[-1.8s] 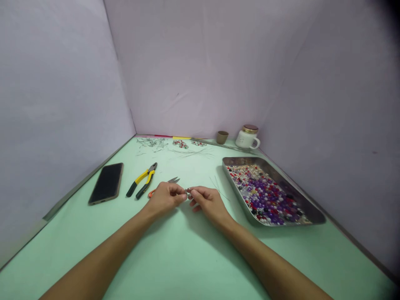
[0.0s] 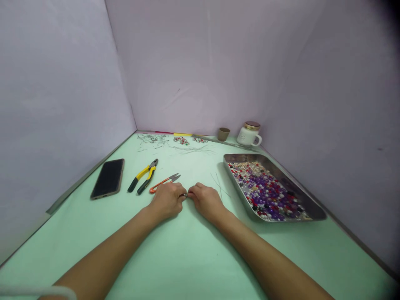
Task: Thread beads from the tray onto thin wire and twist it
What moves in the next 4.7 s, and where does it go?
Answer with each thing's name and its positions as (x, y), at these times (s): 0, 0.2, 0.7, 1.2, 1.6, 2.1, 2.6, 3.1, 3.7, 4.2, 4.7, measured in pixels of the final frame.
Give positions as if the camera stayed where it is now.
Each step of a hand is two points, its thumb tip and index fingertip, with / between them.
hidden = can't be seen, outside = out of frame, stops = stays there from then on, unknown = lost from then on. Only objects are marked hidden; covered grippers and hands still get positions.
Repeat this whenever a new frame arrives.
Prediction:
small beaded wire piece: (188, 195) (186, 195) (189, 188) (188, 188) (189, 187) (189, 191) (189, 188) stops
left hand: (183, 196)/(184, 200) (183, 196)/(185, 198) (186, 188)/(185, 195) (187, 189)/(186, 189) (188, 191)/(188, 194) (186, 194)/(187, 196) (190, 191)/(190, 192) (188, 191)/(189, 194) (188, 190)/(189, 199) (188, 191)/(192, 194) (188, 191)/(189, 198)
right hand: (190, 193)/(189, 195) (190, 194)/(189, 195) (194, 185)/(191, 185) (190, 189)/(189, 190) (190, 190)/(189, 190) (189, 193)/(190, 194) (193, 188)/(190, 188) (190, 191)/(191, 191) (192, 193)/(190, 189) (191, 189)/(192, 189) (191, 191)/(191, 192)

